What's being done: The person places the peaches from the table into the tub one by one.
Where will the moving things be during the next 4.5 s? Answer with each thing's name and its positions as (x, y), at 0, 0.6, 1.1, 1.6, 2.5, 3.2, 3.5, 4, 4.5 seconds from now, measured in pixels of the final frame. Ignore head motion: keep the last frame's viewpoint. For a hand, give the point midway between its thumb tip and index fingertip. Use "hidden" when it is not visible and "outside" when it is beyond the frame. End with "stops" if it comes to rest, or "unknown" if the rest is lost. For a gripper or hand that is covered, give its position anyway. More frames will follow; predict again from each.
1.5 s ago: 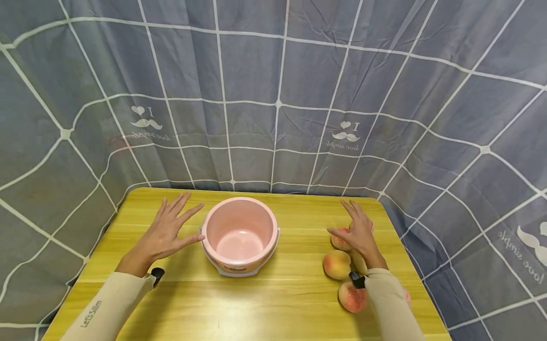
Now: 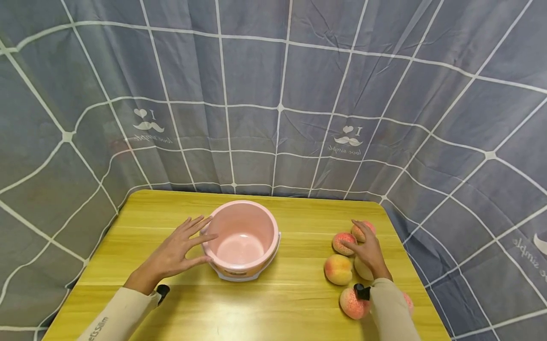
left hand: (213, 249) (216, 258) (214, 261) stops
right hand: (345, 231) (346, 235) (343, 239) (342, 241) (341, 242) (340, 243) (341, 243) (341, 241) (343, 238)

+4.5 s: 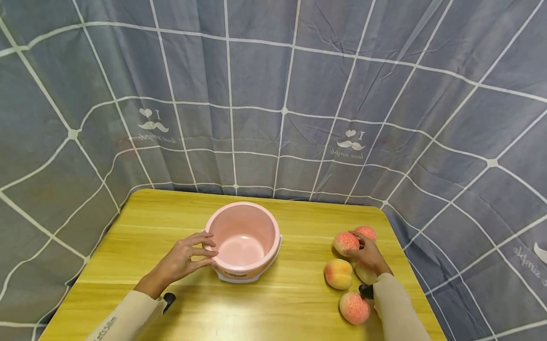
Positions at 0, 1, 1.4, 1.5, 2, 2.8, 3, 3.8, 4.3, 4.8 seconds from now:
pink speckled peach: (346, 244) (338, 240) (334, 238) (333, 238) (325, 236) (312, 228) (307, 228) (289, 221) (279, 216) (266, 215)
right hand: (344, 241) (336, 238) (333, 237) (331, 236) (323, 234) (311, 226) (306, 225) (288, 219) (278, 213) (266, 213)

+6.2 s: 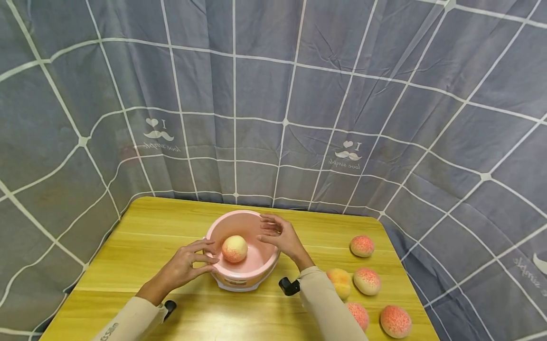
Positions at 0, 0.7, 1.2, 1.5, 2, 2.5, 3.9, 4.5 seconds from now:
right hand: (256, 227) (258, 226) (265, 226) (268, 226) (275, 227) (283, 230) (306, 246) (313, 253)

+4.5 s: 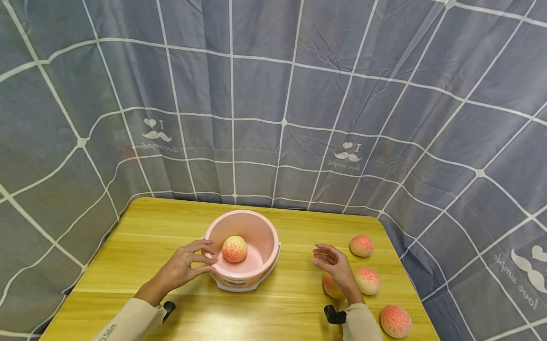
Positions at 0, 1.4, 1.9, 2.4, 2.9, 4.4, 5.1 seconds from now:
right hand: (312, 254) (331, 266) (333, 270) (332, 273) (332, 278) (331, 275) (326, 267)

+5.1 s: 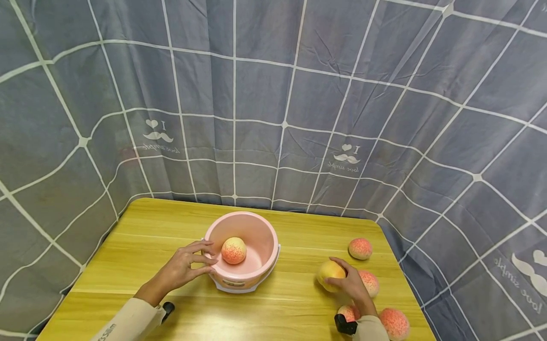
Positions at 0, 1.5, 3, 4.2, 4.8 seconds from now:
yellow peach with red blush: (331, 276) (309, 256) (277, 236) (248, 246) (244, 247)
right hand: (325, 269) (303, 248) (270, 230) (238, 242) (236, 243)

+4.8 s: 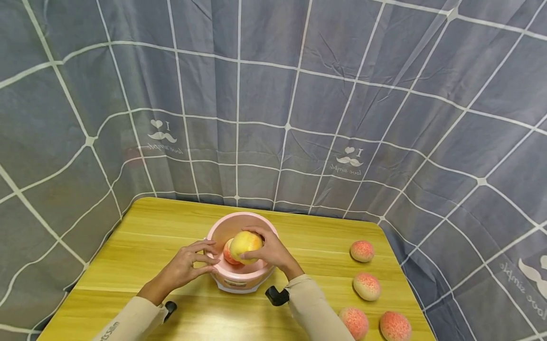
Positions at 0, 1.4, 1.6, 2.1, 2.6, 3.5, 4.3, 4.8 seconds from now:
yellow peach with red blush: (246, 247) (240, 269) stops
right hand: (238, 243) (255, 236) (258, 236) (266, 238) (276, 240) (296, 255) (316, 271) (328, 283)

